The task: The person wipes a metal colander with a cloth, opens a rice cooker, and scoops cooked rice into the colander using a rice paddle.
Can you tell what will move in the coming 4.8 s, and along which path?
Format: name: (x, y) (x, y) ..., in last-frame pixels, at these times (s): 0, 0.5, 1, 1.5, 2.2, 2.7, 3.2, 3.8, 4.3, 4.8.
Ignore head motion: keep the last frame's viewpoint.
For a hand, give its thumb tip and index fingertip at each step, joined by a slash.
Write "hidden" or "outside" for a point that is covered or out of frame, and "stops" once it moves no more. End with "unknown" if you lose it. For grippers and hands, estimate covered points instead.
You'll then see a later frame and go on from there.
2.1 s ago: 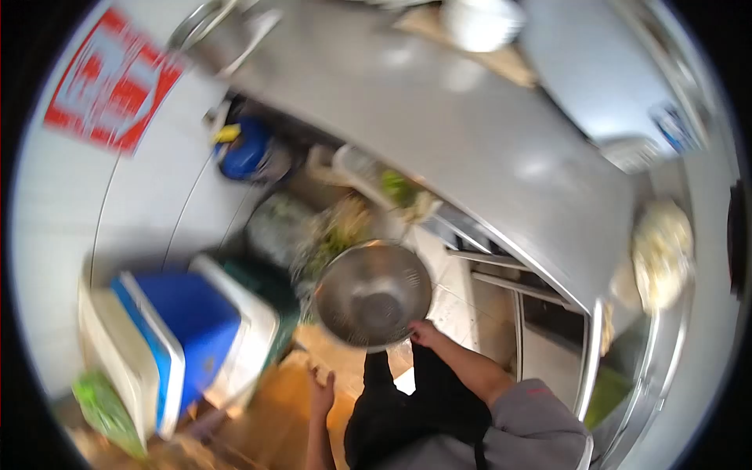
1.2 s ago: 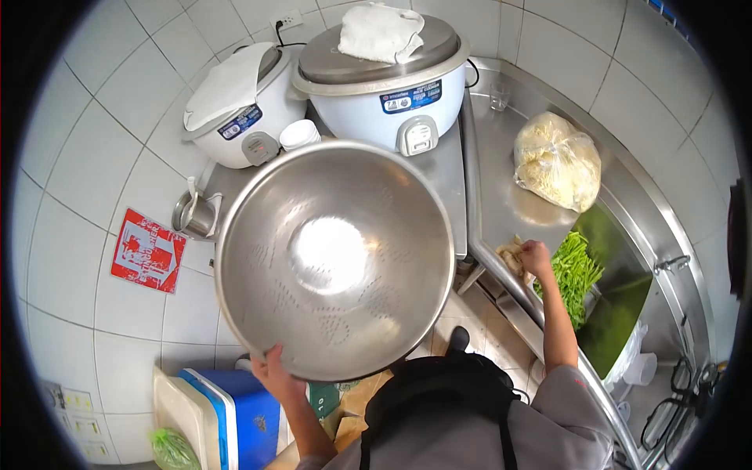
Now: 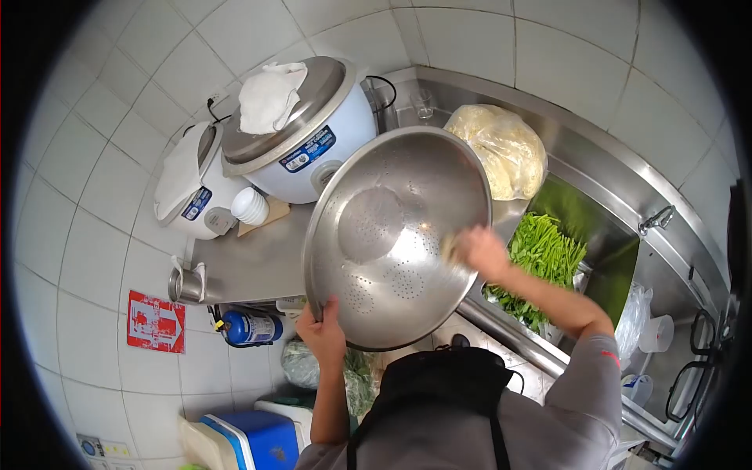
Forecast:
large metal colander: (397, 240) (382, 252) (347, 266) (325, 262) (241, 284) (227, 277) (233, 275) (215, 277) (209, 280) (211, 291)
beige wiping cloth: (452, 248) (426, 142) (407, 144) (430, 264) (471, 243) stops
steel rice cooker lid: (283, 112) (283, 112) (283, 112) (283, 112) (283, 112) (283, 109) (196, 122) (178, 166) stops
small white towel: (271, 96) (271, 96) (271, 96) (271, 96) (271, 96) (275, 87) (185, 96) (166, 154) stops
left hand: (330, 294)/(331, 297) (324, 303)/(324, 305) (293, 315)/(291, 313) (291, 308)/(287, 301) (218, 342)/(212, 334) (198, 322)/(198, 317) (197, 319)/(199, 316) (198, 321)/(201, 320) (202, 321)/(204, 319) (212, 327)/(210, 323)
right hand: (467, 258)/(460, 250) (435, 149)/(419, 124) (395, 151)/(377, 126) (391, 296)/(385, 285) (398, 201)/(400, 186) (266, 90)/(259, 72) (182, 94)/(177, 84) (166, 151)/(158, 146) (166, 259)/(163, 262) (175, 277)/(176, 274)

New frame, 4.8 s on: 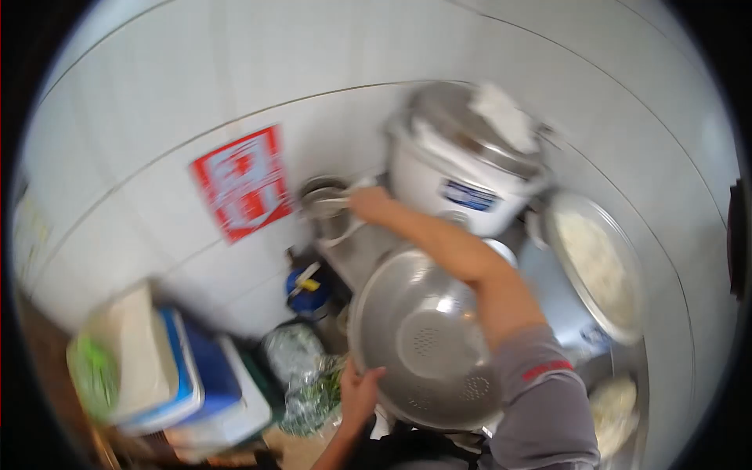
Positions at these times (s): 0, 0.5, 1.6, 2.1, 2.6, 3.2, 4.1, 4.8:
large metal colander: (431, 337) (489, 351) (488, 354) (499, 354) (493, 345) (463, 343) (502, 355) (504, 348)
white plastic rice paddle: (337, 202) (620, 235) (593, 291) (590, 305) (621, 232) (596, 240) (620, 288) (641, 269)
left hand: (381, 371)/(370, 349) (412, 349)/(405, 328) (412, 377)/(404, 350) (435, 390)/(425, 358) (431, 386)/(417, 358) (390, 386)/(373, 368) (450, 413)/(430, 382) (458, 408)/(438, 378)
right hand: (356, 209)/(357, 205) (618, 237)/(615, 224) (594, 301)/(592, 302) (602, 307)/(598, 301) (627, 237)/(623, 226) (597, 243)/(593, 234) (624, 298)/(616, 293) (642, 274)/(639, 272)

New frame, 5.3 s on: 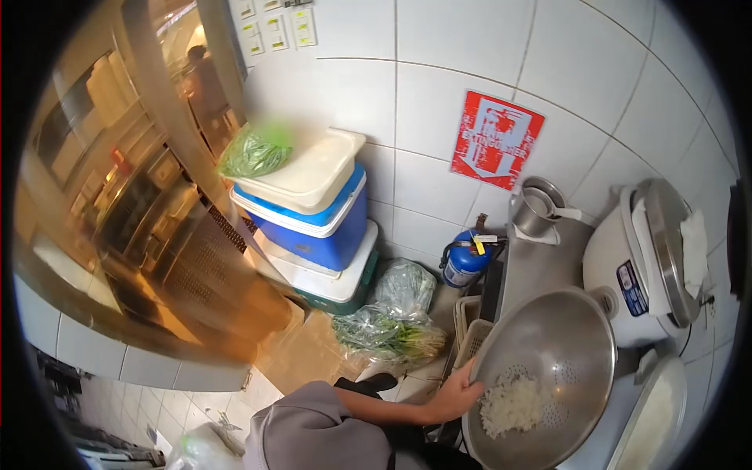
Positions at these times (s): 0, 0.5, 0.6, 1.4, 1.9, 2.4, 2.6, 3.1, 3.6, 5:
white plastic rice paddle: hidden hidden hidden outside outside (648, 423) (593, 403) (542, 391) (539, 379) hidden

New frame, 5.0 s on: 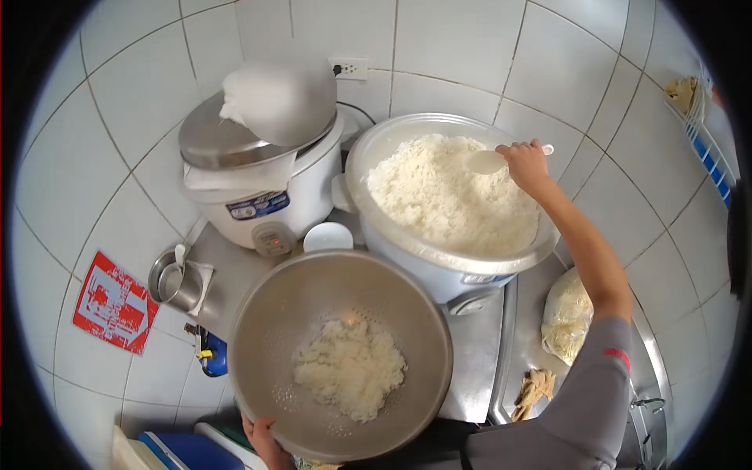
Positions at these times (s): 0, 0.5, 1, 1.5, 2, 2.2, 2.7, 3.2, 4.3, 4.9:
large metal colander: (341, 355) (339, 353) (338, 352) (339, 355) (335, 358) (332, 361) (328, 367) (338, 356) (337, 362) (337, 356)
white plastic rice paddle: (501, 159) (503, 153) (443, 192) (441, 221) (484, 200) (407, 250) (358, 365) (455, 161) (454, 197) (498, 146)
left hand: (268, 421)/(252, 397) (271, 424)/(251, 407) (278, 425)/(259, 402) (278, 427)/(262, 407) (288, 433)/(264, 411) (290, 436)/(268, 415) (294, 438)/(270, 418) (289, 435)/(266, 414) (295, 438)/(272, 418) (297, 439)/(272, 421)
right hand: (509, 157)/(501, 150) (498, 160)/(489, 154) (446, 200)/(436, 194) (445, 232)/(446, 229) (496, 210)/(488, 205) (440, 244)/(422, 233) (376, 361)/(356, 354) (465, 159)/(451, 151) (464, 204)/(459, 200) (505, 142)/(500, 137)

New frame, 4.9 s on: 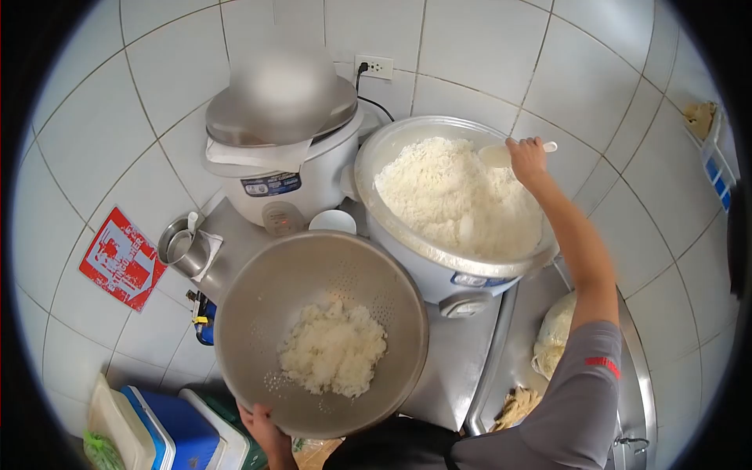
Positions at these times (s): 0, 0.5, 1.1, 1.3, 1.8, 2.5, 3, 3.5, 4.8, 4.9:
white plastic rice paddle: (509, 154) (510, 166) (483, 183) (489, 142) (484, 167) (458, 179) (449, 141) (436, 178) (467, 215) (474, 225)
left hand: (266, 407)/(246, 386) (265, 412)/(247, 398) (266, 408)/(251, 392) (265, 408)/(249, 397) (264, 413)/(244, 406) (263, 403)/(245, 396) (261, 415)/(247, 406) (261, 403)/(245, 392) stops
right hand: (516, 151)/(511, 145) (513, 168)/(508, 165) (495, 183)/(489, 177) (491, 142)/(491, 140) (482, 172)/(481, 168) (466, 174)/(460, 171) (449, 141)/(446, 138) (442, 174)/(430, 174) (480, 224)/(467, 218) (481, 233)/(469, 230)

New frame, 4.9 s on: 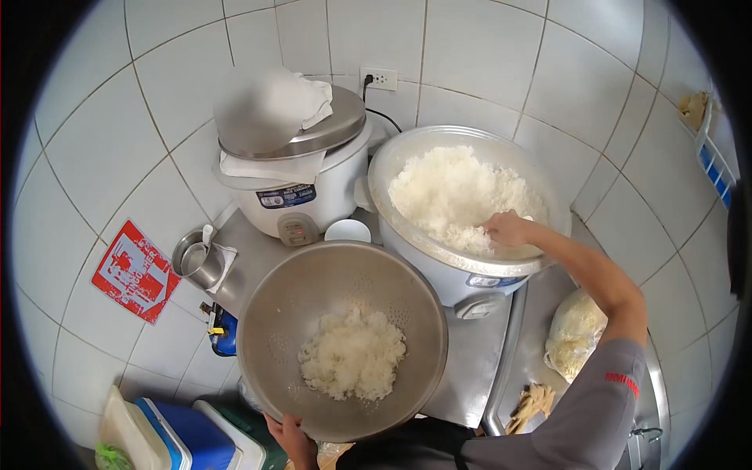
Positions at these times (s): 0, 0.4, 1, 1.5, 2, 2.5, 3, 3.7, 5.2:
white plastic rice paddle: (484, 228) (490, 233) (368, 243) (434, 296) (534, 163) (533, 178) (514, 194) (516, 173) (503, 211)
left hand: (293, 419)/(271, 399) (293, 417)/(273, 396) (292, 416)/(274, 395) (305, 422)/(280, 404) (302, 422)/(284, 412) (300, 422)/(280, 413) (300, 423)/(279, 419) (301, 425)/(277, 435) (299, 419)/(283, 407)
right hand: (491, 235)/(480, 233) (500, 241)/(506, 243) (397, 244)/(377, 233) (470, 291)/(444, 277) (537, 162)/(535, 162) (537, 179)/(532, 176) (530, 189)/(525, 187) (521, 172)/(518, 171) (513, 217)/(512, 217)

